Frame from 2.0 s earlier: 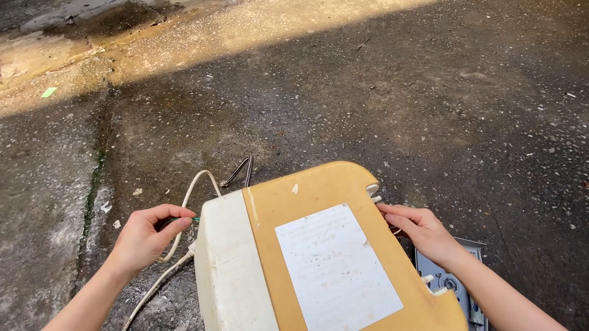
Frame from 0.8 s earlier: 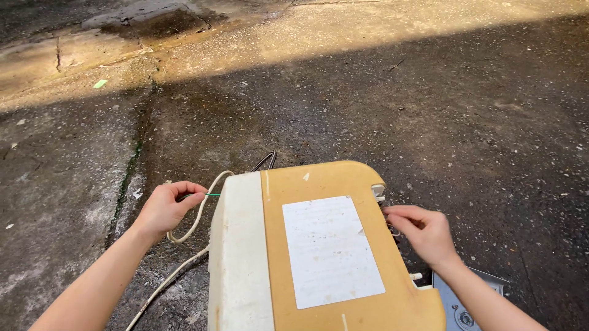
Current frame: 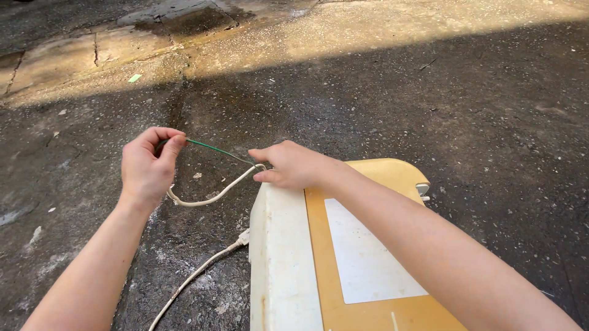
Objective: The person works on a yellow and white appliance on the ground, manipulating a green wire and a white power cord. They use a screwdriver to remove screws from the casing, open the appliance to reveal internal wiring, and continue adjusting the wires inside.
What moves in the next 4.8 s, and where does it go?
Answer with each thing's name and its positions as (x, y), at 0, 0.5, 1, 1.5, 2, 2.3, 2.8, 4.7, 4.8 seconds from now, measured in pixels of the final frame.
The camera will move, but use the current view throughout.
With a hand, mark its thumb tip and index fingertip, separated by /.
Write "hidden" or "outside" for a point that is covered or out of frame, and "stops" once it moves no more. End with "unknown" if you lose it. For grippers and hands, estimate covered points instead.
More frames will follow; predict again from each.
white power cord with green wire: (214, 200) (200, 207) (206, 215) (218, 214) (225, 227) (219, 249) (228, 231) (216, 238) (233, 236)
left hand: (177, 138)/(181, 137) (164, 165)/(177, 163) (229, 175)/(238, 166) (266, 181)/(272, 180) (272, 182)/(284, 179) (253, 199)/(264, 194) (223, 217)/(231, 212) (257, 219)/(267, 212) (259, 215)/(269, 211)
right hand: (257, 172)/(249, 152) (244, 169)/(249, 171) (268, 157)/(262, 151) (432, 226)/(415, 226) (422, 210)/(414, 209) (409, 195)/(407, 196) (331, 143)/(328, 136) (468, 217)/(462, 213) (461, 220)/(454, 220)

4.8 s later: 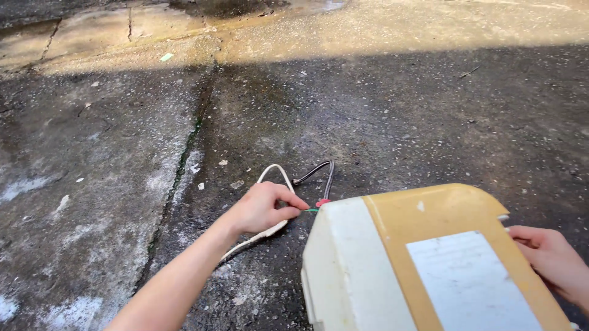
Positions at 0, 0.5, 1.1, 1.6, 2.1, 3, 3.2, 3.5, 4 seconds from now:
white power cord with green wire: (269, 232) (297, 231) (304, 174) (293, 231) (292, 227) stops
left hand: (297, 213)/(307, 210) (300, 214)/(303, 218) (317, 207)/(320, 217) (315, 197)/(326, 190) (317, 191)/(309, 174) (291, 197)/(291, 199) (284, 193)/(288, 197) (290, 196)/(291, 192) (311, 197)/(306, 186)
right hand: (503, 242)/(494, 241) (500, 240)/(498, 237) (511, 251)/(491, 231) (501, 236)/(484, 216) (495, 168)/(488, 166) (325, 184)/(321, 177) (324, 185)/(317, 179) (322, 183)/(321, 189) (317, 194)/(318, 193)

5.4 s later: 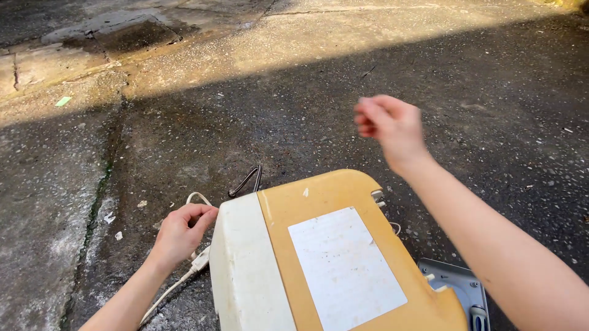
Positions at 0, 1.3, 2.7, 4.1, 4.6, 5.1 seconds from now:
white power cord with green wire: (201, 260) (188, 255) (199, 265) stops
left hand: (215, 213)/(220, 216) (206, 223)/(209, 221) (211, 222)/(215, 219) (215, 221)/(218, 215) (217, 215)/(219, 211) (213, 211)/(217, 219)
right hand: (359, 114)/(353, 120) (382, 217)/(375, 216) (382, 219)/(375, 212) (348, 160)/(336, 169) (341, 178)/(341, 167) (337, 177)/(339, 164)

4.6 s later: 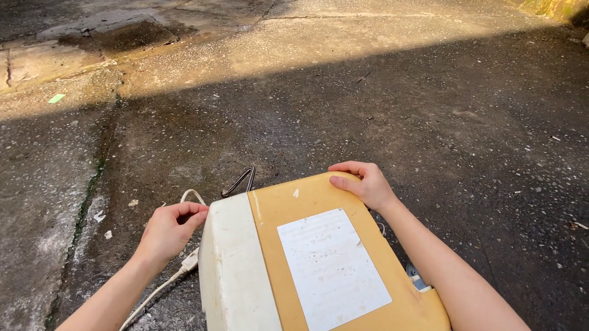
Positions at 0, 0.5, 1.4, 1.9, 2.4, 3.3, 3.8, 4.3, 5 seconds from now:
left hand: (206, 215)/(209, 211) (202, 211)/(206, 219) (207, 214)/(209, 214) (191, 221)/(212, 219) (205, 216)/(202, 212) (197, 225)/(205, 219) (200, 221)/(200, 218) (192, 226)/(209, 216) (196, 225)/(200, 216)
right hand: (331, 181)/(331, 170) (327, 179)/(329, 167) (330, 181)/(332, 168) (385, 183)/(376, 186) (373, 220)/(370, 213) (371, 220)/(365, 214) (371, 220)/(368, 213) (370, 219)/(364, 215) (370, 219)/(362, 217)

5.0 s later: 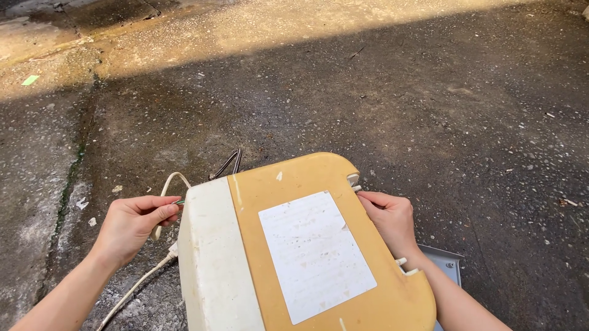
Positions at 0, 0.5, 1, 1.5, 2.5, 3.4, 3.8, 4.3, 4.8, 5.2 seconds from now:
yellow and white appliance: (298, 248) (298, 248) (298, 248) (298, 248) (298, 248) (303, 262) (303, 266) (308, 264) (308, 254) (312, 255)
left hand: (176, 210)/(181, 201) (173, 214)/(184, 203) (180, 206)/(188, 203) (179, 203)/(184, 199) (187, 202)/(189, 196) (190, 200)/(194, 194) (199, 188)/(206, 185) (200, 197)/(205, 192) (184, 218)/(184, 217) (177, 234)/(179, 220)
right hand: (357, 200)/(349, 198) (357, 199)/(351, 197) (358, 200)/(351, 198) (357, 198)/(352, 196) (358, 201)/(355, 194) (315, 173)/(326, 153) (331, 162)/(334, 155) (332, 145)/(328, 152) (309, 137)/(315, 145) (310, 147)/(319, 164)

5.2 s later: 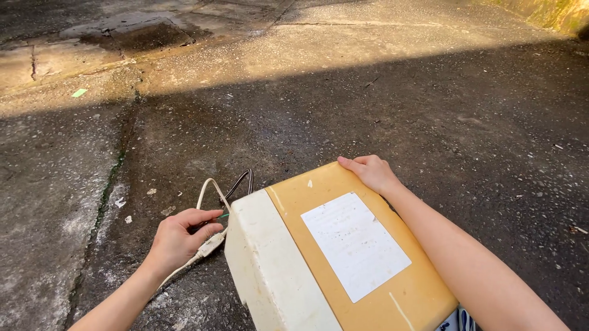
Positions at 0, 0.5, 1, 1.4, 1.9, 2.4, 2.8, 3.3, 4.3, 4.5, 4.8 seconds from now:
yellow and white appliance: (336, 253) (336, 250) (332, 232) (333, 227) (328, 225) stops
white power cord with green wire: (211, 245) (212, 241) (203, 189) (200, 218) (180, 203) (214, 184) (255, 185) (261, 206) (235, 215) (238, 210) (234, 202)
left hand: (218, 226)/(219, 214) (223, 217)/(222, 224) (225, 228)/(229, 236) (247, 185)/(256, 192) (122, 131)/(133, 128) (229, 179)/(234, 148) (272, 188)/(277, 191) (319, 198)/(320, 191) (327, 198)/(327, 197) (328, 203)/(333, 213) (313, 195)/(313, 211)
right hand: (338, 157)/(343, 174) (339, 157)/(344, 175) (347, 161)/(345, 170) (382, 162)/(377, 174) (319, 174)/(326, 157) (229, 147)/(220, 150) (314, 130)/(311, 139) (343, 180)/(343, 183) (340, 192)/(342, 204) (339, 199)/(340, 212) (331, 182)/(315, 174)

